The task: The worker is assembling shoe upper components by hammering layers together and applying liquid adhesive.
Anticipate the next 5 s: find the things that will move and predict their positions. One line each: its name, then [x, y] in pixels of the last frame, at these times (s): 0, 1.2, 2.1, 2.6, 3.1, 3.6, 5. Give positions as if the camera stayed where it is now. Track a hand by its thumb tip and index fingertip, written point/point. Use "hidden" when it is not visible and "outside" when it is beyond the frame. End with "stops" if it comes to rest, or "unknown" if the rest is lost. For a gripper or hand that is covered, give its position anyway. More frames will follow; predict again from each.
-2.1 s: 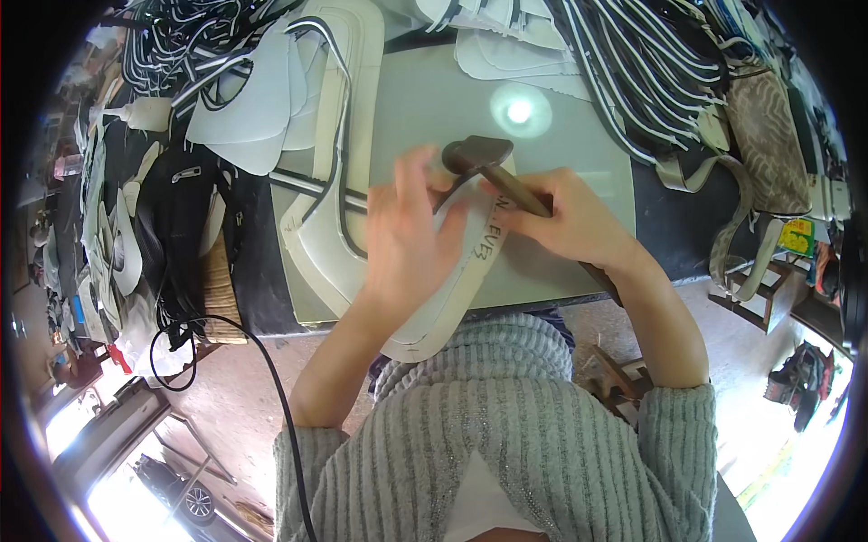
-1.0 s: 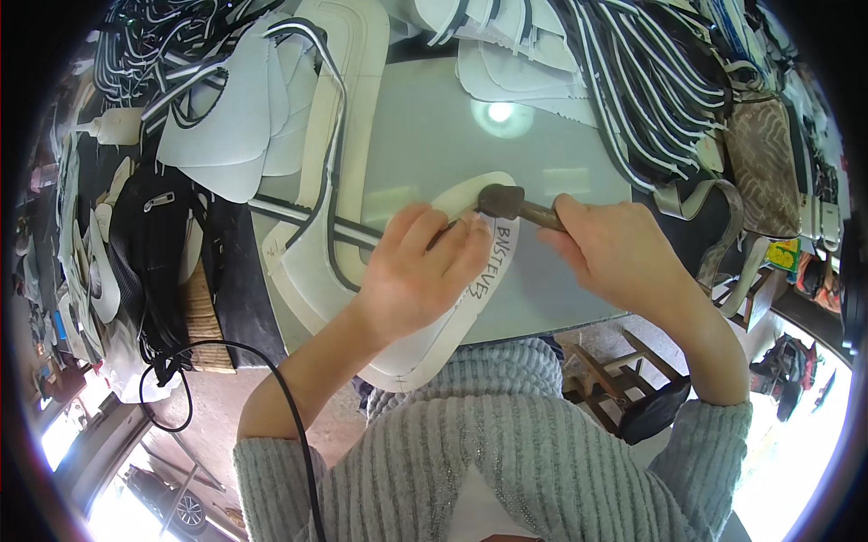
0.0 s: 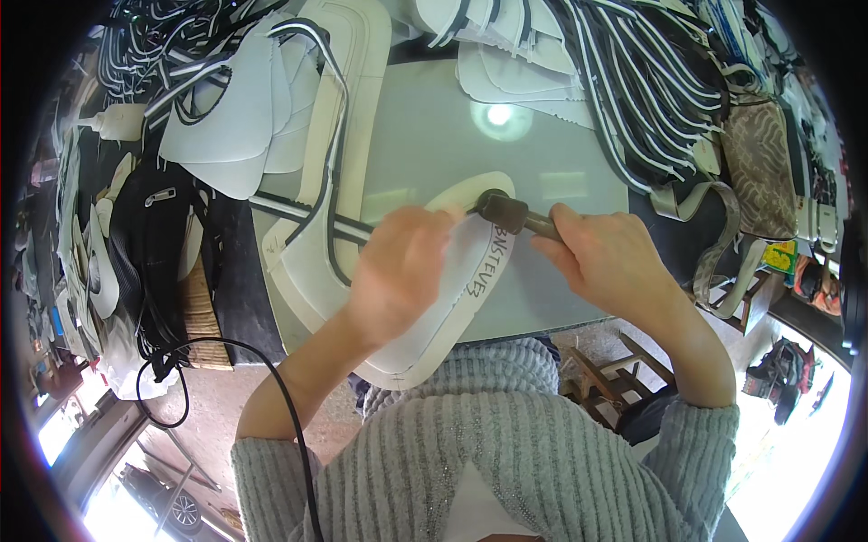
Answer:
hammer with wooden handle: [534, 222] [535, 224] [502, 243] [514, 233] [510, 241] hidden [476, 267]
left hand: [446, 242]/[463, 226] [437, 252]/[445, 228] [430, 253]/[428, 235] [421, 263]/[409, 226] [416, 254]/[407, 205] [419, 252]/[420, 228] [414, 281]/[433, 268]
right hand: [537, 245]/[571, 238] [521, 246]/[555, 244] [504, 261]/[538, 256] [513, 253]/[544, 246] [509, 263]/[539, 258] unknown

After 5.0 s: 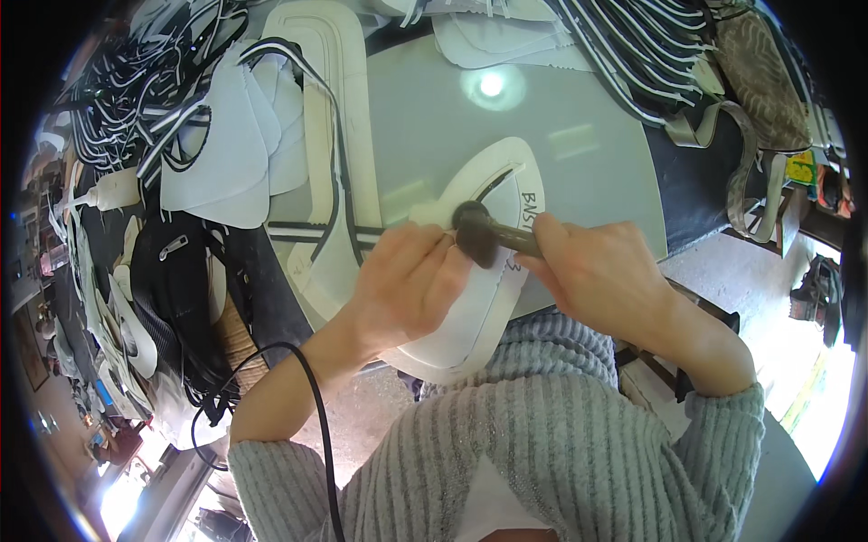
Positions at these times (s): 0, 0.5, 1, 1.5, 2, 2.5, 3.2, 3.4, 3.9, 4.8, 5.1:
hammer with wooden handle: [511, 238] [515, 236] [510, 240] [531, 222] [512, 237] [540, 148] [535, 342] [598, 287] [521, 261] [520, 245] [522, 242]
cream template with striped-trim shoe upper: [380, 282] [381, 282] [403, 290] [399, 285] [404, 286] [404, 295] [390, 328] [379, 292] [400, 248] [402, 230] [401, 223]
left hand: [451, 267]/[468, 248] [441, 273]/[462, 257] [428, 254]/[405, 204] [420, 234]/[421, 199] [418, 232]/[409, 189] [451, 276]/[406, 214] [423, 401]/[432, 400] [417, 368]/[443, 365] [434, 304]/[408, 264] [447, 300]/[438, 264] [444, 294]/[427, 257]
right hand: [525, 263]/[560, 248] [524, 258]/[559, 245] [521, 261]/[551, 248] [520, 248]/[552, 233] [518, 258]/[551, 241] [526, 200]/[553, 188] [543, 389]/[554, 362] [570, 338]/[578, 323] [525, 283]/[555, 269] [514, 284]/[547, 261] [513, 285]/[546, 260]

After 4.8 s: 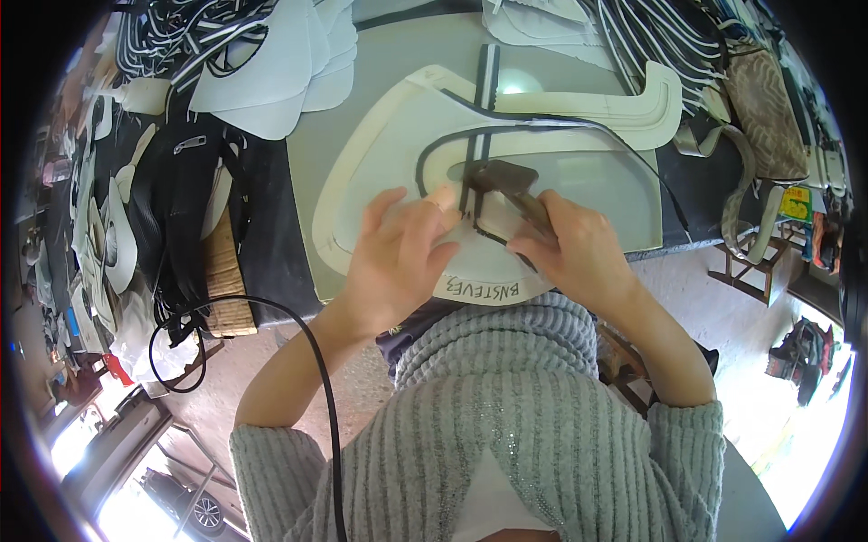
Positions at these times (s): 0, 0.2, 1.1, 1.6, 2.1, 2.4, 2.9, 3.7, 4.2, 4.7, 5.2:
hammer with wooden handle: [525, 203] [527, 201] [522, 243] [505, 236] [513, 256] [520, 249] [514, 249] [667, 283] [674, 92] [552, 174] [544, 190]
cream template with striped-trim shoe upper: [418, 165] [418, 160] [419, 162] [418, 163] [424, 162] [424, 164] [424, 166] [506, 245] [453, 202] [420, 193] [422, 196]
left hand: [446, 244]/[449, 192] [443, 240]/[438, 189] [438, 241]/[437, 199] [444, 249]/[444, 233] [430, 235]/[438, 199] [431, 245]/[437, 226] [424, 246]/[435, 183] [493, 163]/[476, 96] [359, 171]/[289, 129] [478, 227]/[466, 173] [477, 226]/[473, 191]
right hand: [514, 240]/[549, 223] [512, 241]/[548, 222] [518, 261]/[548, 259] [510, 257]/[541, 254] [516, 277]/[548, 273] [513, 271]/[545, 267] [518, 267]/[549, 268] [633, 288]/[650, 287] [637, 103]/[642, 96] [554, 202]/[577, 201] [549, 212]/[579, 205]

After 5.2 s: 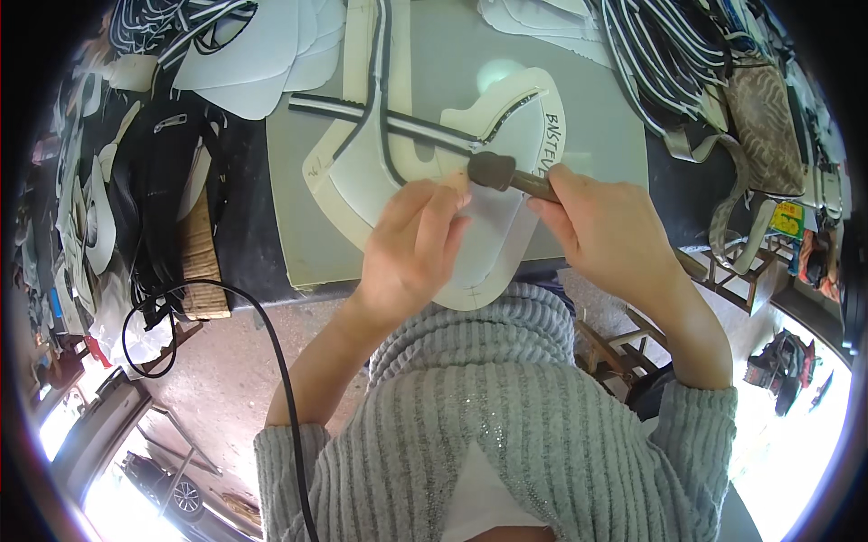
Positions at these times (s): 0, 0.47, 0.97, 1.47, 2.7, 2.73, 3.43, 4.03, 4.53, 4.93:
hammer with wooden handle: [529, 184] [526, 179] [530, 202] [519, 216] [579, 202] [575, 202] [626, 194] [665, 182] [596, 232] [582, 242]
cream template with striped-trim shoe upper: [401, 183] [401, 180] [404, 180] [401, 178] [424, 157] [424, 157] [449, 177] [509, 197] [515, 201] [521, 202]
left hand: [457, 217]/[454, 181] [454, 219]/[445, 175] [436, 225]/[440, 179] [436, 228]/[437, 185] [439, 166]/[458, 139] [403, 144]/[438, 133] [347, 109]/[315, 78] [464, 211]/[473, 159] [510, 233]/[532, 208] [506, 226]/[526, 193]
right hand: [532, 207]/[564, 202] [531, 197]/[564, 197] [531, 217]/[563, 216] [516, 229]/[553, 223] [577, 215]/[585, 226] [571, 215]/[581, 228] [621, 183]/[603, 193] [655, 176]/[643, 190] [586, 252]/[608, 257] [577, 261]/[602, 265]

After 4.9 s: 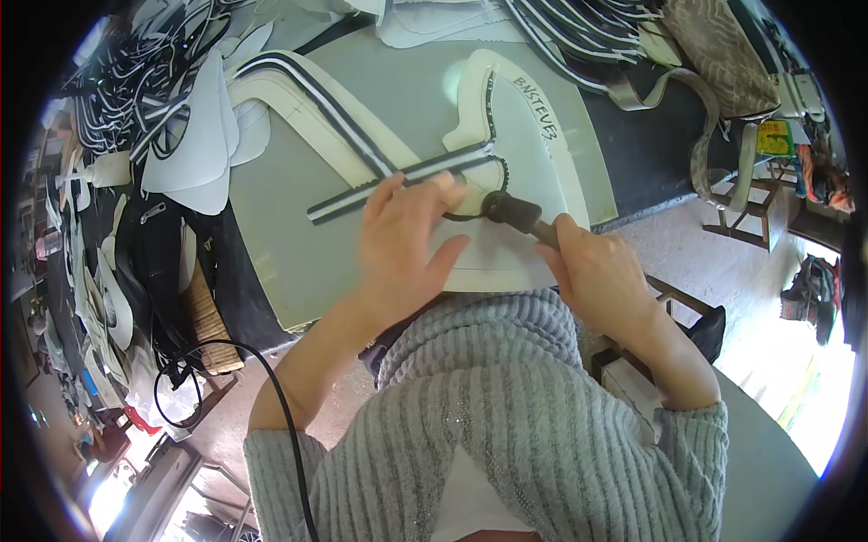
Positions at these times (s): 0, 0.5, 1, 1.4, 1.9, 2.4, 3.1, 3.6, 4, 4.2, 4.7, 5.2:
hammer with wooden handle: [540, 228] [522, 240] [528, 244] [513, 244] [526, 241] [502, 243] [644, 245] [739, 160] [711, 167] [625, 130] [497, 222] [476, 241]
cream template with striped-trim shoe upper: [445, 211] [441, 211] [440, 213] [437, 211] [434, 214] [432, 213] [454, 200] [549, 171] [528, 233] [422, 230] [408, 244] [397, 245]
left hand: [456, 233]/[459, 198] [452, 246]/[464, 226] [443, 235]/[447, 208] [446, 238]/[450, 226] [429, 236]/[439, 210] [426, 237]/[429, 205] [313, 100]/[309, 94] [341, 170]/[338, 129] [272, 204]/[327, 205] [256, 248]/[277, 281] [402, 264]/[386, 219] [407, 271]/[402, 248]
right hand: [540, 249]/[568, 245] [526, 258]/[556, 254] [527, 263]/[558, 261] [518, 266]/[548, 263] [524, 262]/[555, 259] [505, 259]/[535, 256] [605, 249]/[623, 247] [719, 147]/[722, 139] [687, 168]/[690, 159] [607, 132]/[614, 127] [501, 242]/[527, 234] [476, 266]/[508, 258]

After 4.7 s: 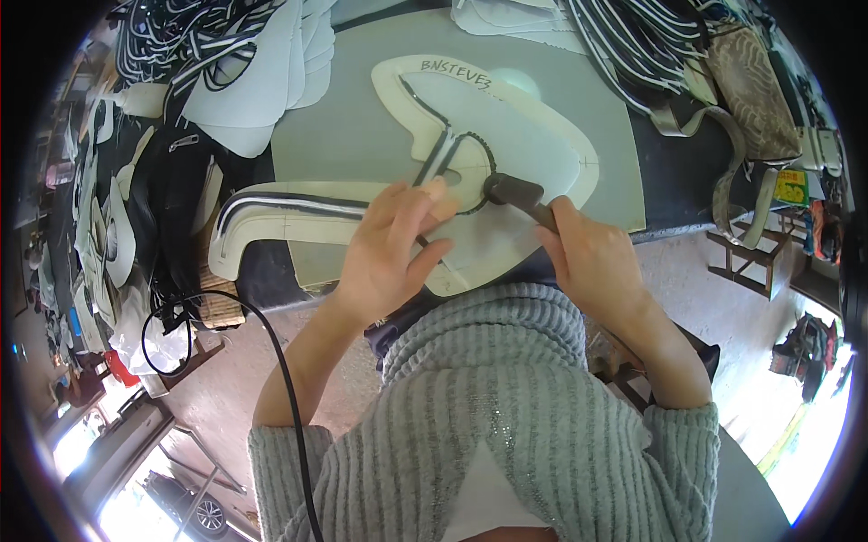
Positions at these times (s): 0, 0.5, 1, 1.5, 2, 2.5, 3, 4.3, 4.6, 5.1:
hammer with wooden handle: [540, 211] [520, 224] [524, 228] [505, 238] [488, 224] [490, 222] [474, 223] [655, 192] [689, 194] [566, 123]
cream template with striped-trim shoe upper: [461, 210] [458, 211] [458, 214] [456, 214] [451, 214] [453, 215] [454, 213] [460, 240] [399, 242] [400, 230]
left hand: [439, 237]/[438, 185] [443, 244]/[449, 216] [431, 239]/[440, 214] [414, 233]/[414, 199] [408, 236]/[419, 211] [408, 237]/[401, 218] [406, 236]/[391, 213] [397, 299]/[389, 238] [322, 203]/[342, 124] [395, 193]/[380, 148]
right hand: [542, 230]/[566, 228] [517, 247]/[548, 245] [515, 248]/[546, 245] [505, 253]/[535, 249] [484, 247]/[518, 243] [481, 242]/[516, 240] [476, 243]/[508, 235] [640, 153]/[627, 162] [683, 177]/[664, 186] [530, 138]/[547, 140]

